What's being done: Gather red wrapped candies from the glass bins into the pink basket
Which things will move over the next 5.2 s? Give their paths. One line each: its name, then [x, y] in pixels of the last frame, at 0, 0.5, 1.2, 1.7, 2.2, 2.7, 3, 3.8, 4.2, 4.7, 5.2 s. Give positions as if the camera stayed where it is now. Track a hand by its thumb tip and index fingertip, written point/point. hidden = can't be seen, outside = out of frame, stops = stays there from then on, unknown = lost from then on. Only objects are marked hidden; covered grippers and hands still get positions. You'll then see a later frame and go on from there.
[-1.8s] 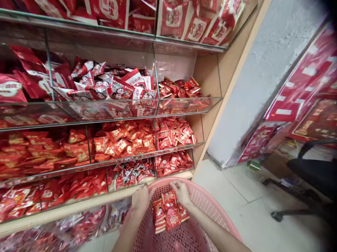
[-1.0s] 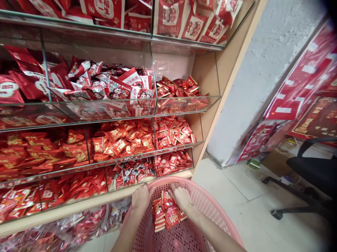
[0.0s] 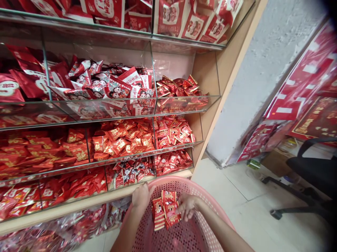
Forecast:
pink plastic basket: [178, 225] [178, 225] [177, 227] [178, 227] [180, 227] [180, 229] [181, 229] [178, 217] [179, 205] [177, 195] [177, 194]
red candy with cartoon print: [171, 214] [172, 215] [174, 216] [175, 217] [175, 221] [171, 223] [170, 219] hidden hidden hidden hidden
right hand: [174, 214]/[180, 215] [176, 214]/[180, 212] [179, 214]/[182, 211] [177, 208]/[183, 212] [172, 235]/[174, 231] [174, 232]/[177, 232] [172, 227]/[173, 227] [176, 195]/[178, 197] [187, 135]/[179, 131] [181, 135]/[177, 127] [175, 136]/[172, 128]

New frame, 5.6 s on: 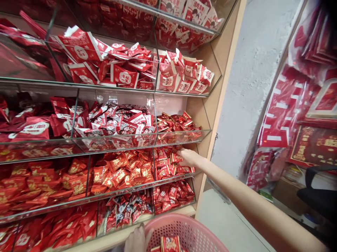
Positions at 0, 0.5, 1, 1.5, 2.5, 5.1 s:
pink plastic basket: [180, 243] outside outside outside outside outside
red candy with striped ends: hidden [183, 178] [188, 242] [186, 249] [186, 249] hidden
right hand: [180, 163]/[178, 157] [184, 191]/[182, 181] outside/[189, 246] outside/[188, 251] outside/[185, 248] unknown

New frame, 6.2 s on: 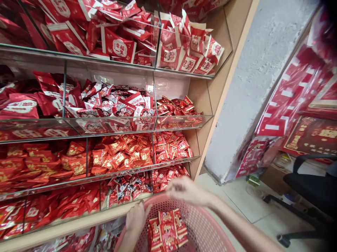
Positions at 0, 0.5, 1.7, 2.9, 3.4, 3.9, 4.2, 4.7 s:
pink plastic basket: [176, 234] [176, 228] [177, 230] [177, 235] [177, 242] [178, 243] [178, 246] [177, 243]
red candy with striped ends: hidden hidden hidden hidden hidden [172, 153] [177, 172] [167, 214]
right hand: [168, 195]/[167, 197] [162, 151]/[166, 144] [167, 150]/[166, 144] [168, 161]/[164, 154] [171, 160]/[170, 153] [178, 158]/[177, 154] [184, 180]/[184, 180] [176, 220]/[172, 213]

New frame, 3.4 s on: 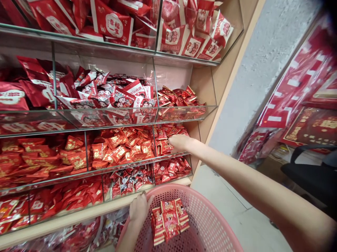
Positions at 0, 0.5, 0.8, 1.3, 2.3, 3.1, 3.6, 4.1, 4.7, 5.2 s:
pink plastic basket: [179, 229] [179, 229] [180, 232] [179, 229] [179, 231] [177, 227] [178, 224] [178, 221] stops
red candy with striped ends: hidden [173, 146] [179, 164] [169, 204] stops
right hand: [173, 152]/[171, 145] [180, 150]/[179, 146] [186, 172]/[186, 171] [177, 209]/[174, 203] [185, 208]/[184, 203] [175, 207]/[178, 197] [175, 182]/[182, 180] [167, 149]/[168, 139] [166, 152]/[167, 143] [158, 143]/[165, 144]

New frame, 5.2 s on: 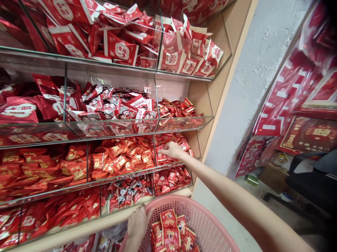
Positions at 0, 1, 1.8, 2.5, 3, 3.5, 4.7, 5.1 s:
pink plastic basket: [180, 235] [180, 232] [181, 237] [182, 248] outside outside outside outside
red candy with striped ends: hidden hidden hidden [171, 157] [185, 172] outside outside outside
right hand: [159, 152]/[166, 153] [162, 159]/[167, 150] [169, 162]/[171, 153] [166, 158]/[169, 151] [181, 182]/[180, 176] outside outside outside

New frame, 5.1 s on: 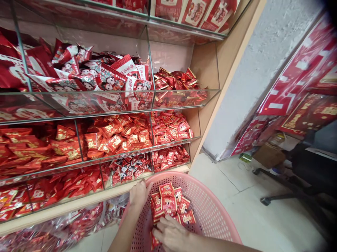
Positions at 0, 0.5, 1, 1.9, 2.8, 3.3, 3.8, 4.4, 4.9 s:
red candy with striped ends: [155, 239] [149, 229] [150, 230] [155, 229] stops
red candy with cartoon print: [184, 206] [184, 206] [184, 206] [181, 207] [182, 213] [182, 212] [184, 212] [184, 213] [184, 215]
right hand: [160, 247]/[156, 233] [151, 245]/[151, 225] [156, 230]/[155, 230] [189, 220]/[181, 207] [189, 224]/[183, 207] [191, 218]/[183, 208] [193, 216]/[185, 206] [192, 222]/[185, 210] [192, 222]/[185, 209]

